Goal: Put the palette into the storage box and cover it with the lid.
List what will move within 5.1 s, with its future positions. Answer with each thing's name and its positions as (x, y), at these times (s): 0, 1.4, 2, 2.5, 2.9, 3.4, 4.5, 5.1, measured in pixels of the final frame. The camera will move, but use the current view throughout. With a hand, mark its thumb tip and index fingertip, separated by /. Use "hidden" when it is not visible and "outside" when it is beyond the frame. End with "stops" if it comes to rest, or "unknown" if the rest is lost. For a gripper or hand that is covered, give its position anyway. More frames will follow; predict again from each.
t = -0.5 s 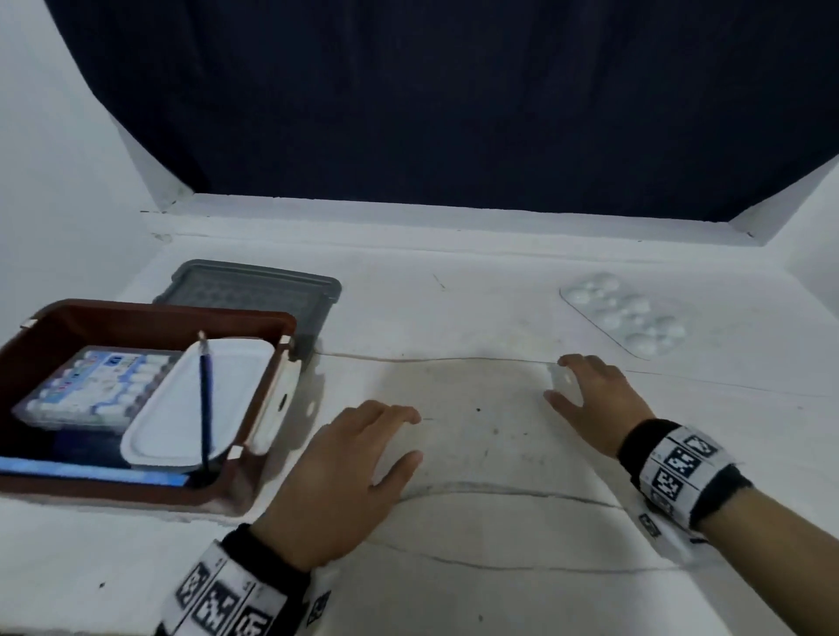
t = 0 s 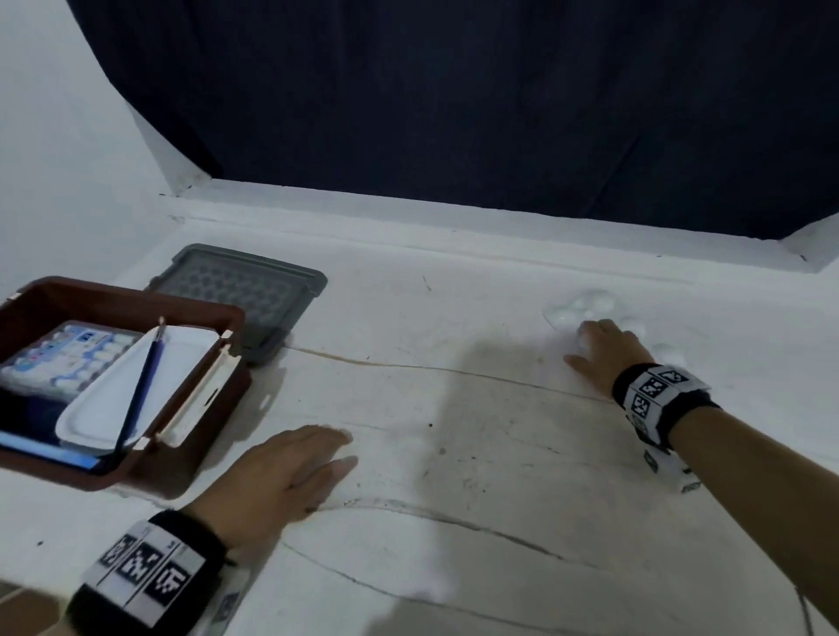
white paint palette: (613, 324) (321, 309) (91, 245) (184, 375) (187, 399) (288, 417) stops
gray plastic lid: (240, 291) (240, 291) (240, 291) (240, 291) (240, 291) (244, 298) (235, 232) (145, 251)
left hand: (344, 468)/(353, 440) outside/(10, 337) outside outside outside (145, 285)/(158, 280) (137, 231)/(154, 213) outside
right hand: (567, 355)/(583, 343) (330, 270)/(325, 256) outside (10, 417)/(16, 391) (42, 312)/(56, 308) (284, 295)/(298, 293) (266, 187)/(264, 186) (199, 239)/(207, 229)

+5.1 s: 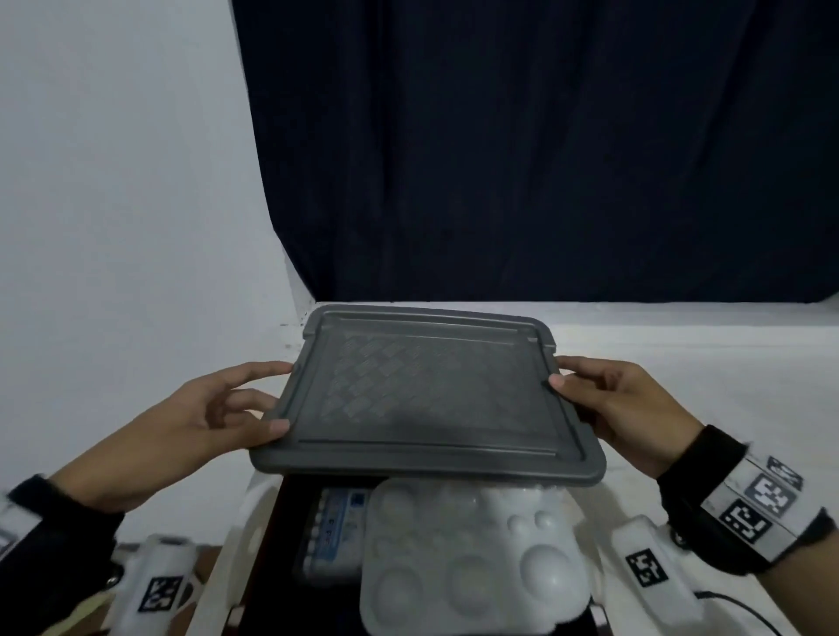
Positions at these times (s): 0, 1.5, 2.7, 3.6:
gray plastic lid: (427, 393) (425, 543) (414, 533) (413, 345)
brown storage box: (417, 557) (417, 557) hidden (413, 435)
left hand: (282, 426)/(302, 371) (265, 551)/(286, 511) (286, 521)/(284, 461) (344, 325)/(343, 314)
right hand: (553, 378)/(536, 365) (559, 517)/(536, 522) (503, 515)/(534, 450) (465, 329)/(489, 310)

